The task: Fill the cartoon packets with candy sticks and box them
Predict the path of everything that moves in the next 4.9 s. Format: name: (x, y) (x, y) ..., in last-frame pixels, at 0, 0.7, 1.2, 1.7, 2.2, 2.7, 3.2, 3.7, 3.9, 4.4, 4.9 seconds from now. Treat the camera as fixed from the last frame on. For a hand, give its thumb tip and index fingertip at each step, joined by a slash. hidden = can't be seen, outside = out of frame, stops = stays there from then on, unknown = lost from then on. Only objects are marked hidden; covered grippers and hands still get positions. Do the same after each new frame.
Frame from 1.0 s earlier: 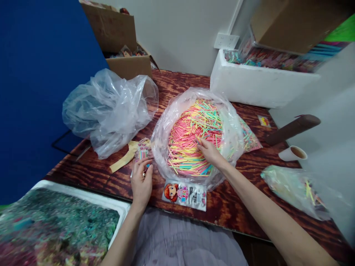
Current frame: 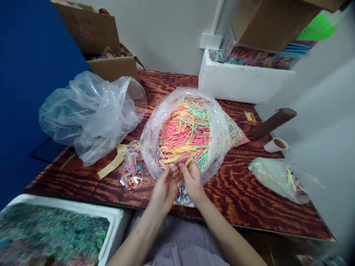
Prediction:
cartoon candy packet: (183, 197) (183, 197) (183, 197) (183, 197) (183, 197) (183, 197) (182, 201) (183, 193) (184, 192) (179, 187) (179, 186)
bunch of candy sticks: (186, 161) (194, 163) (203, 176) (190, 189) (193, 189) (193, 189) (192, 189) (199, 185) (199, 183) (192, 182) (197, 180)
left hand: (170, 163)/(178, 166) (177, 183)/(180, 181) (158, 229)/(161, 227) (146, 232)/(155, 226) (178, 163)/(183, 154) (195, 210)/(196, 183) (178, 191)/(178, 183) (177, 182)/(174, 186) (175, 179)/(176, 180) (169, 176)/(172, 169) (173, 177)/(173, 169)
right hand: (180, 163)/(179, 163) (190, 164)/(189, 164) (196, 177)/(195, 176) (184, 190)/(181, 191) (187, 189)/(183, 192) (184, 191)/(179, 188) (185, 188)/(181, 189) (191, 185)/(187, 186) (192, 183)/(188, 184) (188, 181)/(189, 168) (190, 180)/(186, 181)

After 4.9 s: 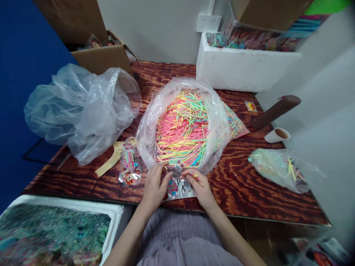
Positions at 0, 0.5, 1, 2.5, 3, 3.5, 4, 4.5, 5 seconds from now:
cartoon candy packet: (174, 183) (174, 184) (166, 184) (163, 196) (166, 191) (166, 189) (152, 195) (132, 162) (129, 154)
bunch of candy sticks: (195, 175) (195, 176) (196, 178) (192, 156) (180, 156) (171, 170) hidden hidden hidden
left hand: (170, 172)/(170, 165) (171, 172)/(173, 171) (160, 170)/(162, 175) (168, 178)/(169, 176) (166, 178)/(169, 177) (165, 179)/(169, 175) (150, 191)/(153, 185) (128, 157)/(129, 155) (131, 157)/(121, 151)
right hand: (187, 175)/(183, 176) (187, 176)/(182, 177) (189, 177)/(183, 178) (189, 152)/(188, 150) (182, 146)/(181, 148) (168, 171)/(167, 161) (155, 195)/(146, 191) (160, 167)/(163, 159) (182, 156)/(181, 156)

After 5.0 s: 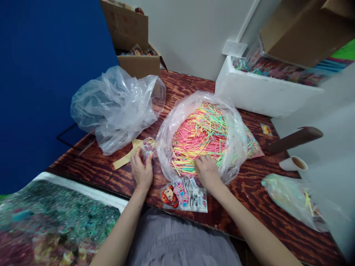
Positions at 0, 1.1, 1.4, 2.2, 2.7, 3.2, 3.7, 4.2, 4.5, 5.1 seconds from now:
cartoon candy packet: (149, 153) (149, 153) (149, 152) (147, 168) stops
cartoon candy packet: (183, 196) (183, 196) (183, 196) (183, 196) (183, 196) (183, 200) (184, 196) (182, 193) (177, 191) (176, 191)
bunch of candy sticks: hidden (191, 148) (209, 151) (208, 173) (204, 185) (200, 197) (207, 189) stops
left hand: (151, 156)/(142, 148) (149, 156)/(147, 151) (150, 157)/(146, 150) (190, 163)/(199, 164) (209, 199)/(217, 177) (184, 187)/(187, 178) (185, 184)/(185, 188) (183, 180)/(184, 181) (179, 177)/(180, 180) (179, 180)/(182, 181)
right hand: (198, 166)/(197, 165) (190, 145)/(187, 149) (206, 150)/(203, 153) (202, 172)/(200, 167) (197, 186)/(189, 183) (195, 195)/(189, 197) (201, 188)/(196, 190) stops

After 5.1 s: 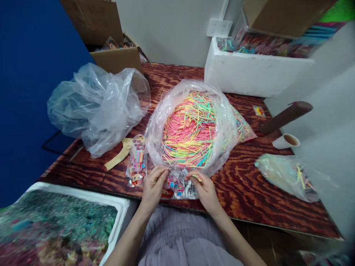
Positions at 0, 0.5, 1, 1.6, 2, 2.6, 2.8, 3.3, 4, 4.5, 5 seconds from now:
cartoon candy packet: (172, 183) (169, 183) (168, 183) (171, 188) (172, 184) (140, 175) (141, 166) (141, 166) (140, 166) stops
bunch of candy sticks: (197, 178) (195, 173) (195, 146) (184, 155) (172, 173) hidden hidden hidden hidden hidden hidden
bunch of candy sticks: hidden hidden hidden hidden hidden hidden hidden hidden (196, 130) (175, 160) (186, 172)
left hand: (167, 172)/(171, 173) (164, 168)/(167, 169) (164, 169)/(167, 170) (170, 173)/(174, 173) (169, 174)/(172, 171) (137, 163)/(139, 161) (137, 152)/(137, 150) (137, 153)/(136, 150) (136, 153)/(135, 150) (162, 155)/(159, 137) (178, 170)/(180, 154)
right hand: (191, 178)/(187, 179) (190, 172)/(186, 174) (194, 148)/(192, 151) (184, 148)/(179, 151) (181, 163)/(179, 154) (185, 160)/(180, 161) (194, 152)/(189, 152) (194, 146)/(194, 146) (197, 136)/(195, 138) (176, 165)/(181, 169) (180, 175)/(180, 178)

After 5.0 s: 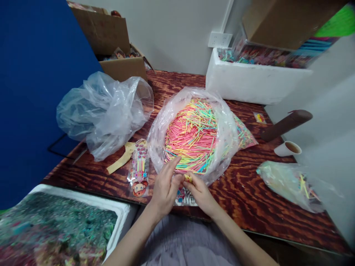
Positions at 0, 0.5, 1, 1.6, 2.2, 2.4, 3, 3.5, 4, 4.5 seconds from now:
cartoon candy packet: (184, 197) (184, 195) (183, 193) (177, 190) (167, 183) (168, 185) (167, 186) (168, 189) (172, 189) (174, 189)
bunch of candy sticks: (188, 177) (195, 184) (198, 181) (199, 181) (198, 181) (197, 179) (201, 159) (192, 147) (188, 146) (179, 162)
left hand: (180, 176)/(183, 159) (178, 184)/(182, 179) (176, 180)/(179, 177) (169, 173)/(171, 174) (166, 171)/(165, 169) (165, 170)/(168, 171) (164, 173)/(168, 171) (166, 175)/(170, 173) (172, 176)/(179, 174) (171, 176)/(175, 172)
right hand: (182, 181)/(182, 184) (190, 183)/(185, 186) (193, 181)/(188, 183) (193, 181)/(189, 185) (192, 181)/(189, 184) (192, 180)/(189, 183) (200, 163)/(200, 166) (192, 153)/(189, 154) (185, 143)/(184, 145) (177, 163)/(175, 151)

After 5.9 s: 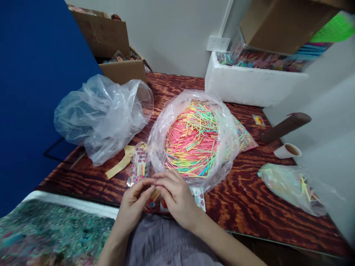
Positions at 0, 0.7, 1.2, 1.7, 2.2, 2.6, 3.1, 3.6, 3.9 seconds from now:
cartoon candy packet: (154, 198) (142, 177) (142, 177) (143, 177) (130, 186) (137, 176) stops
cartoon candy packet: (197, 199) (197, 199) (197, 199) (197, 199) (197, 199) (197, 199) (188, 198) (186, 198) (190, 197)
bunch of candy sticks: hidden hidden hidden (197, 135) (195, 184) (198, 181) (203, 178) (202, 181) (202, 181)
left hand: (154, 188)/(156, 183) (138, 160)/(139, 163) (138, 161)/(139, 163) (136, 158)/(133, 152) (154, 168)/(148, 153) (195, 202)/(198, 181) (183, 194)/(182, 190) (177, 184)/(179, 184) (184, 186)/(182, 172)
right hand: (158, 187)/(151, 189) (192, 148)/(188, 144) (191, 146)/(191, 147) (197, 140)/(197, 143) (192, 184)/(189, 188) (187, 193)/(181, 189) (199, 176)/(196, 180) (197, 180)/(192, 183) (197, 181)/(193, 184)

